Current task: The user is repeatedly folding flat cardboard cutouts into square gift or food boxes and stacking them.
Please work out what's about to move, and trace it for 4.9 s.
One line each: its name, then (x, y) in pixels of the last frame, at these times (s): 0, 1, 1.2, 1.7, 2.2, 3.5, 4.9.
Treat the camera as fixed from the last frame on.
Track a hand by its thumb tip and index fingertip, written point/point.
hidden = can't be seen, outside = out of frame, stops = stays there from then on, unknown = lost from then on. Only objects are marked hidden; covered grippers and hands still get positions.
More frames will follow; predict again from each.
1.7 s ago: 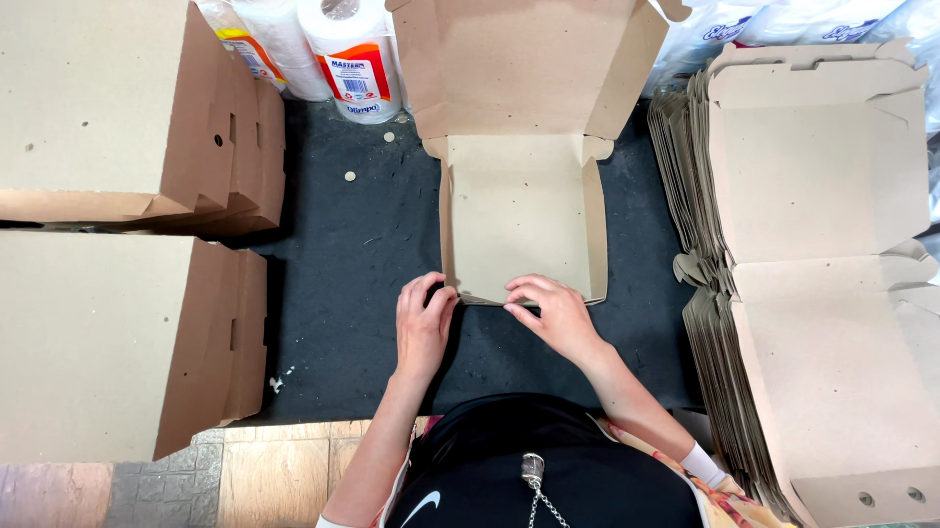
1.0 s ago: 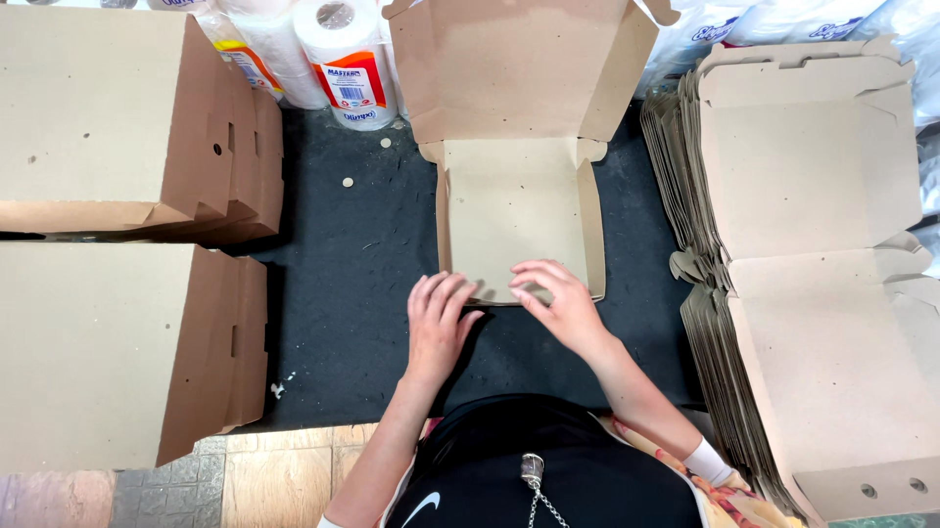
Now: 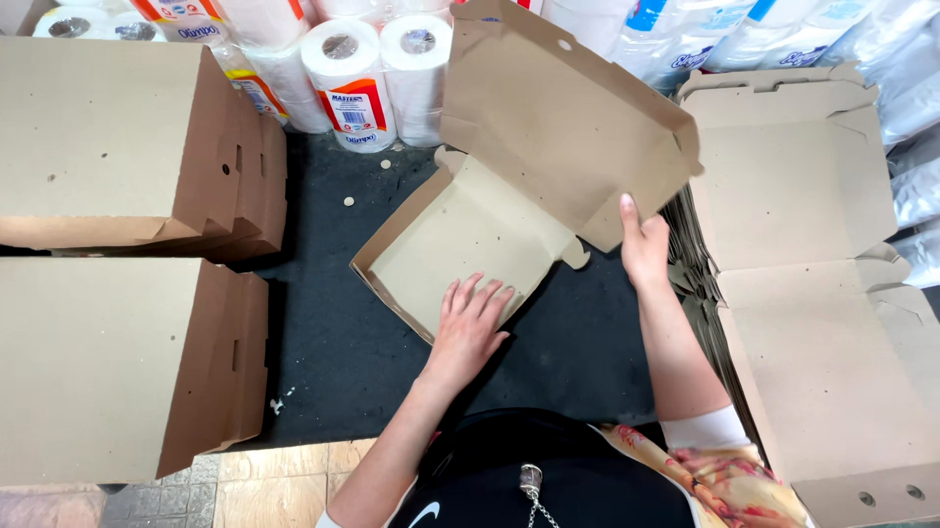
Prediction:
brown cardboard box: (514, 191) (583, 222) (581, 222) (567, 222) (564, 221) (459, 236) (456, 234)
left hand: (506, 338)/(511, 291) (467, 292)/(464, 277) (466, 291)/(463, 277) (467, 291)/(465, 277) (465, 294)/(464, 283) (508, 317)/(514, 300) (507, 297)/(509, 293)
right hand: (625, 193)/(618, 209) (574, 316)/(581, 305) (572, 300)/(574, 299) (546, 297)/(554, 303) (538, 295)/(547, 302) (634, 309)/(624, 283) (603, 292)/(606, 290)

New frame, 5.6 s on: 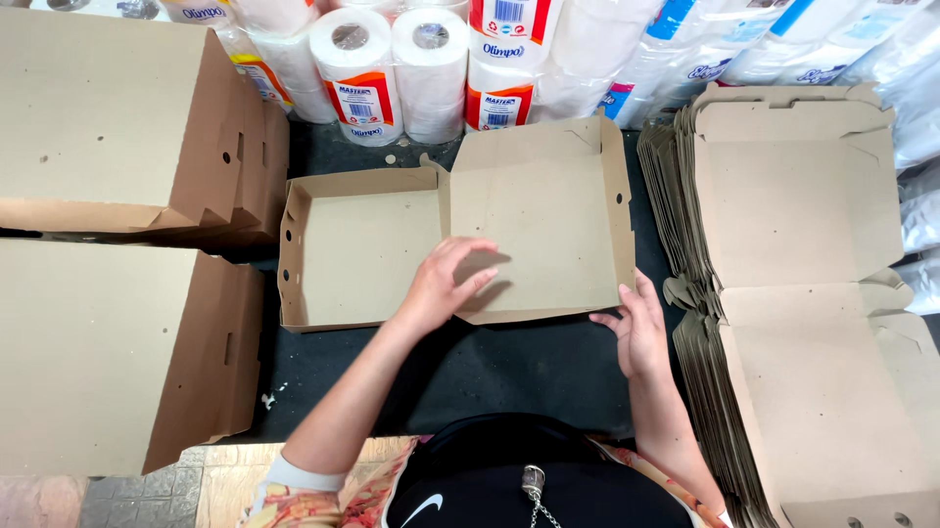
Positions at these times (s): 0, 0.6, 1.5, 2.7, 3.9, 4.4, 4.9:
brown cardboard box: (458, 235) (495, 217) (435, 174) (449, 230) (457, 229) (509, 235) (506, 230)
left hand: (492, 274)/(496, 249) (534, 89)/(524, 80) (278, 155)/(275, 141) (441, 308)/(443, 294) (464, 299)/(460, 301) (439, 347)/(440, 316) (398, 310)/(399, 292)
right hand: (623, 287)/(624, 265) (683, 275)/(695, 226) (541, 323)/(529, 313) (542, 300)/(551, 299) (539, 303)/(547, 301) (607, 298)/(617, 294) (492, 313)/(485, 298)

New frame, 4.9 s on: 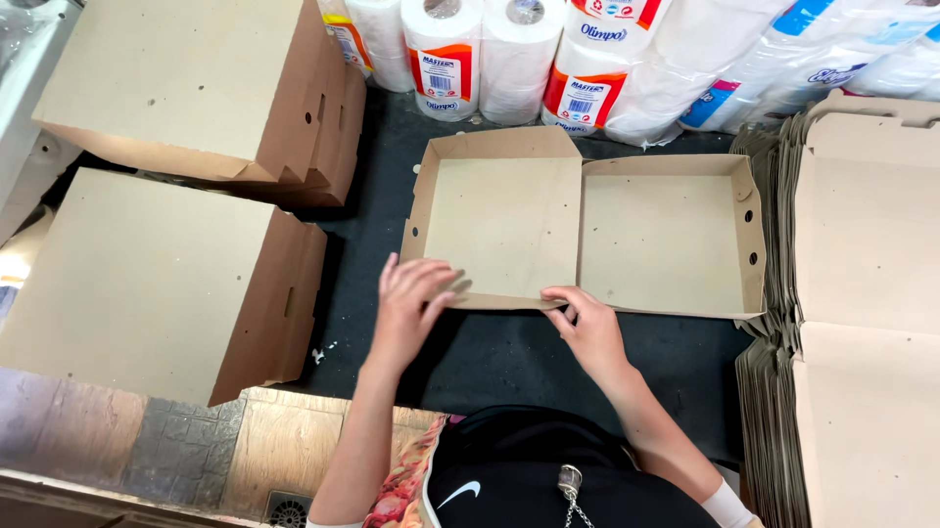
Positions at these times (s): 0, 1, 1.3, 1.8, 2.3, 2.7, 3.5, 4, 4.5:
brown cardboard box: (576, 227) (573, 229) (574, 227) (565, 229) (606, 220) (637, 255) (606, 250) (596, 260) (476, 224)
left hand: (454, 292)/(457, 275) (422, 286)/(415, 285) (425, 281)/(415, 278) (399, 242)/(386, 227) (518, 190)/(495, 112) (549, 303)/(557, 236) (494, 284)/(492, 261) (490, 292)/(494, 273) (435, 344)/(395, 299)
right hand: (546, 310)/(542, 293) (550, 295)/(548, 291) (555, 297)/(552, 293) (560, 311)/(554, 302) (696, 277)/(719, 257) (683, 328)/(696, 308) (680, 333)/(690, 308) (646, 343)/(650, 332) (624, 262)/(616, 254)

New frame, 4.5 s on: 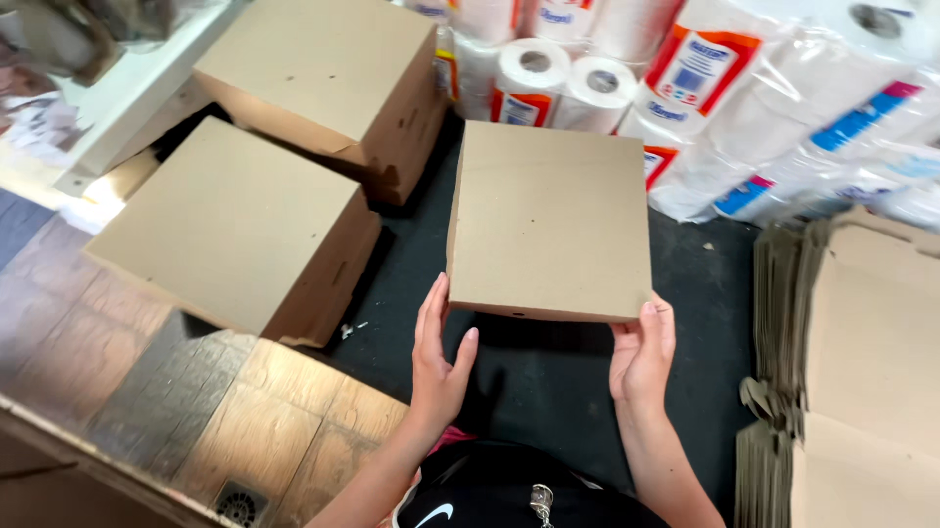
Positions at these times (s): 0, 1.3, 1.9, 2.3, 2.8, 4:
brown cardboard box: (549, 220) (230, 203) (253, 210) stops
cardboard box cutout: (881, 411) (881, 411) (881, 411) (881, 411) (909, 455) (935, 468)
left hand: (472, 330)/(446, 282) (283, 358)/(176, 358) (442, 341)/(391, 298) (672, 371)/(671, 303) outside outside
right hand: (651, 303)/(644, 295) (358, 182)/(360, 170) (546, 319)/(545, 301) (750, 497)/(754, 469) outside outside

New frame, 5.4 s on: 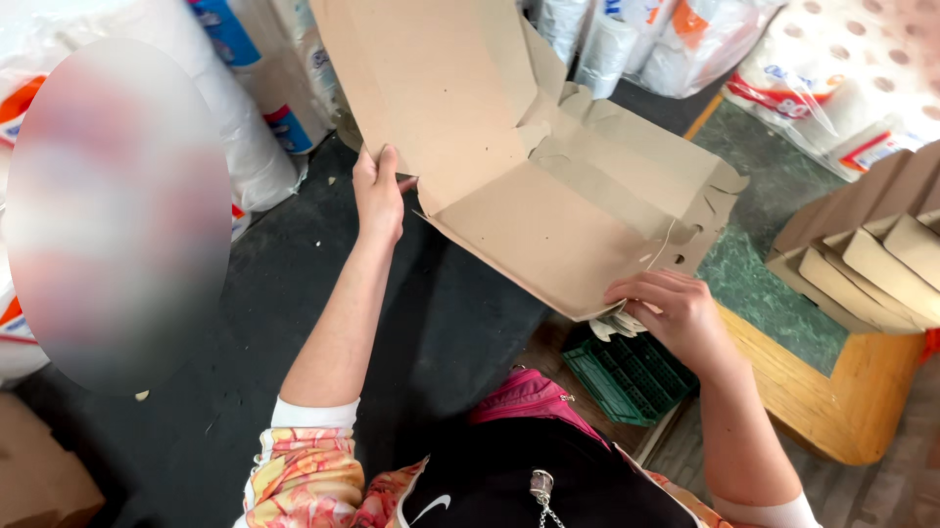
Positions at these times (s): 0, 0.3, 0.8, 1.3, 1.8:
cardboard box cutout: (492, 176) (380, 196) (264, 248) (270, 243) (249, 256)
left hand: (389, 147)/(379, 129) (268, 191)/(256, 169) (151, 284)/(127, 270) (174, 290)/(148, 282) (374, 373)/(343, 337)
right hand: (619, 296)/(610, 301) (501, 329)/(492, 334) (392, 390)/(385, 397) (386, 369)/(383, 370) (380, 364)/(380, 362)

